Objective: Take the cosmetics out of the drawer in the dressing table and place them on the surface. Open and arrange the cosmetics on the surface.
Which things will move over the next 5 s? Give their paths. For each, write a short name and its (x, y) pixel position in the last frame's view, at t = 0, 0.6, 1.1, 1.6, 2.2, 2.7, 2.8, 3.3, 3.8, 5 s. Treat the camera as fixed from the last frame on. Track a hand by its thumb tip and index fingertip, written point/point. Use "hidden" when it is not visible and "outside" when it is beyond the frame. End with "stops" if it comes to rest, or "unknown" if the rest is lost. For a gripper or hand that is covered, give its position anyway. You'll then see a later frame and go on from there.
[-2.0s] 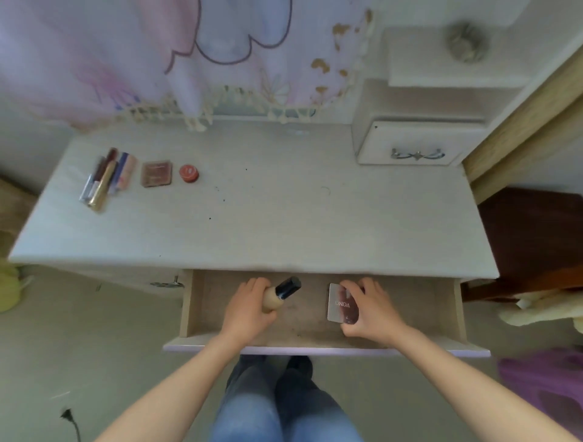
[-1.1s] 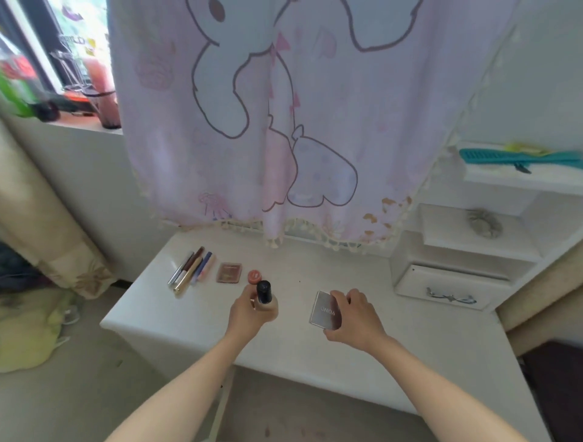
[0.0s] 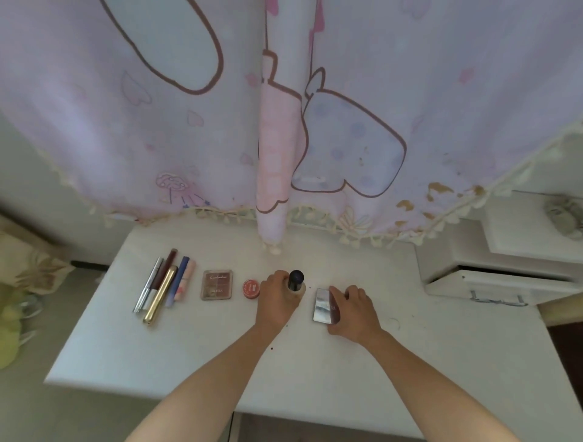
wide drawer with lilac front: (319, 432) (319, 432) outside outside outside (368, 422) (368, 420) (371, 414) (281, 389) (281, 389)
left hand: (300, 287)/(291, 284) (311, 412)/(303, 389) outside outside outside outside/(338, 411) outside/(337, 412) outside/(343, 418) outside outside
right hand: (328, 323)/(330, 284) (390, 412)/(389, 372) outside outside outside outside/(455, 407) outside/(451, 415) outside/(454, 409) outside/(429, 403) outside/(140, 433)

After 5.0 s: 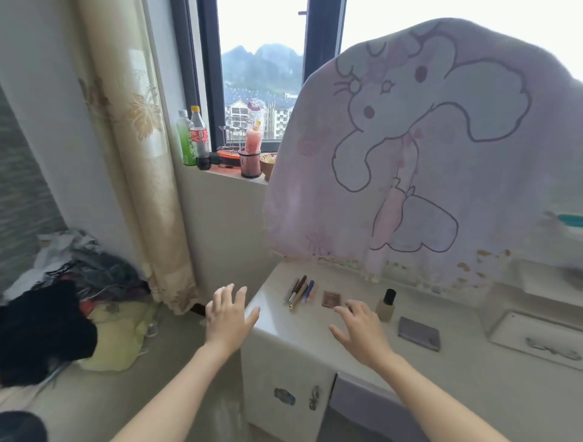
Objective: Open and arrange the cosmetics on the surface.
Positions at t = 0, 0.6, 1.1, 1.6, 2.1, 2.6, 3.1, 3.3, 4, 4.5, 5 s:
slim silver makeup pen: (291, 291) (291, 291) (291, 291) (291, 288) (291, 260) (297, 233) (302, 233) (302, 233) (304, 233) (305, 234) (291, 242)
left hand: (258, 305)/(242, 289) (271, 302)/(264, 291) (285, 293)/(282, 289) (280, 296)/(281, 298) (276, 270)/(281, 267) (287, 239)/(286, 238) (291, 236)/(293, 234) (291, 235)/(293, 234) (289, 236)/(292, 235) (291, 232)/(293, 230) (285, 231)/(286, 221)
right hand: (330, 323)/(335, 304) (310, 290)/(311, 286) (309, 288)/(311, 287) (312, 282)/(314, 277) (300, 246)/(301, 248) (309, 226)/(308, 225) (312, 224)/(311, 225) (313, 233)/(310, 229) (317, 235)/(315, 228) (318, 240)/(316, 233) (299, 260)/(298, 260)

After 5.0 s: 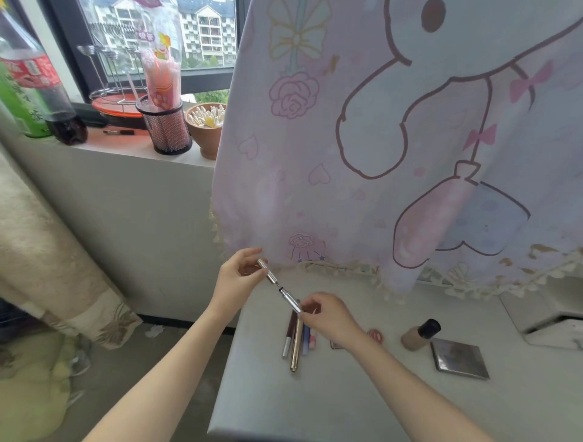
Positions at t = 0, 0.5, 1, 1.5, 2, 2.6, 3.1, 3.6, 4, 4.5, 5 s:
slim silver makeup pen: (281, 288) (259, 327) (262, 325) (258, 330) (257, 345) stops
brown lip gloss with silver cap: (290, 333) (290, 333) (290, 333) (290, 333) (286, 321) (339, 274) (344, 261) (333, 266) (319, 269) (301, 275) (303, 280)
left hand: (267, 267)/(264, 247) (259, 310)/(259, 301) (266, 310)/(266, 304) (263, 309)/(262, 301) (255, 313)/(254, 306) (335, 282)/(331, 278) (333, 266)/(330, 270) (325, 276)/(322, 276) (311, 278)/(314, 274) (291, 287)/(292, 282) (291, 295)/(293, 285)
right hand: (299, 314)/(296, 309) (258, 359)/(258, 359) (257, 350)/(261, 351) (291, 334)/(296, 341) (289, 342)/(293, 341) (359, 261)/(357, 260) (370, 248)/(366, 248) (347, 244)/(362, 264) (332, 246)/(345, 263) (316, 267)/(315, 258) (315, 273)/(308, 259)

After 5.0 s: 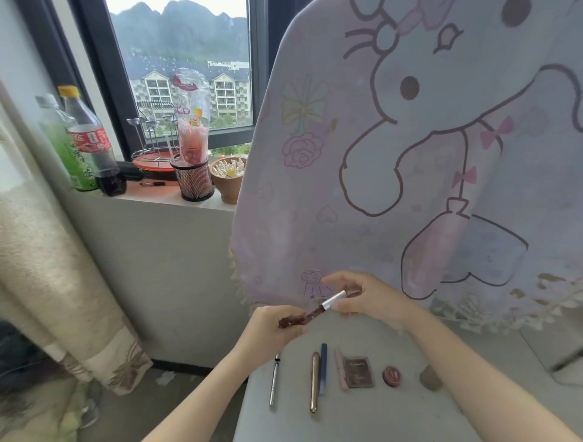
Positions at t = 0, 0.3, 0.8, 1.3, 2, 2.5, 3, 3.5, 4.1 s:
brown lip gloss with silver cap: (316, 311) (314, 314) (306, 324) (298, 338) (296, 341) (294, 359) (288, 366) (288, 366) (286, 380)
left hand: (306, 325)/(307, 315) (302, 328)/(304, 319) (292, 339)/(296, 334) (288, 350)/(289, 345) (288, 353)/(286, 354) (291, 366)/(285, 359) (305, 417)/(295, 398) (297, 401)/(285, 390) (309, 389)/(303, 393)
right hand: (327, 302)/(320, 289) (328, 307)/(326, 302) (324, 302)/(320, 298) (315, 315)/(310, 310) (309, 312)/(302, 302) (302, 328)/(295, 324) (294, 343)/(285, 336) (302, 340)/(292, 326) (340, 348)/(332, 336)

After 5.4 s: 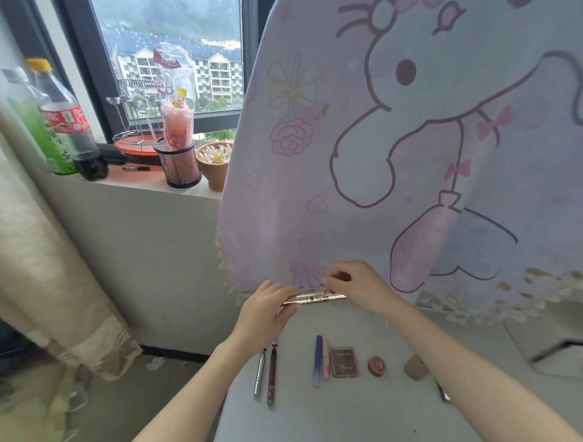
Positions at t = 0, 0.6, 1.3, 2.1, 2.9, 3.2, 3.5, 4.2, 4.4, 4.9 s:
gold mascara tube: (312, 298) (304, 284) (302, 288) (293, 295) (307, 319) (310, 340) (311, 345) (309, 347) stops
left hand: (301, 301)/(300, 291) (297, 289)/(287, 262) (301, 301)/(301, 301) (290, 303)/(292, 302) (298, 328)/(297, 328) (303, 343)/(300, 345) (304, 348)/(298, 355) (303, 352)/(297, 358) (302, 352)/(297, 358) (303, 357)/(299, 362)
right hand: (321, 279)/(332, 288) (323, 278)/(322, 286) (301, 271)/(305, 273) (287, 282)/(287, 276) (311, 305)/(314, 311) (313, 320)/(322, 333) (315, 327)/(324, 337) (311, 327)/(322, 338) (320, 348)/(309, 336) (312, 341)/(315, 336)

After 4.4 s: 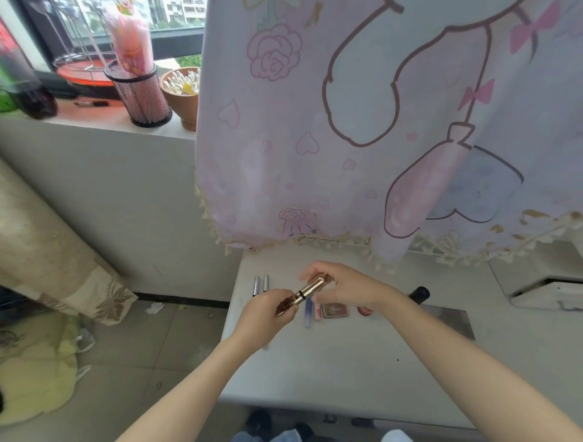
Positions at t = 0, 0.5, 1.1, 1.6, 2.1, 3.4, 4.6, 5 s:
gold mascara tube: (302, 294) (302, 297) (302, 297) (292, 300) (289, 303) (299, 315) stops
blue makeup pen: (308, 311) (308, 311) (308, 311) (308, 311) (308, 311) (309, 303) (339, 256) (329, 257)
left hand: (293, 300)/(288, 305) (294, 304)/(290, 309) (293, 311)/(292, 306) (286, 305)/(281, 309) (281, 304)/(277, 310) (275, 342)/(263, 338) (328, 266)/(327, 276) (320, 264)/(313, 275)
right hand: (311, 296)/(300, 285) (303, 289)/(306, 284) (316, 280)/(309, 271) (293, 276)/(287, 268) (287, 279)/(283, 273) (304, 278)/(309, 274) (359, 234)/(360, 235) (349, 238)/(351, 238)

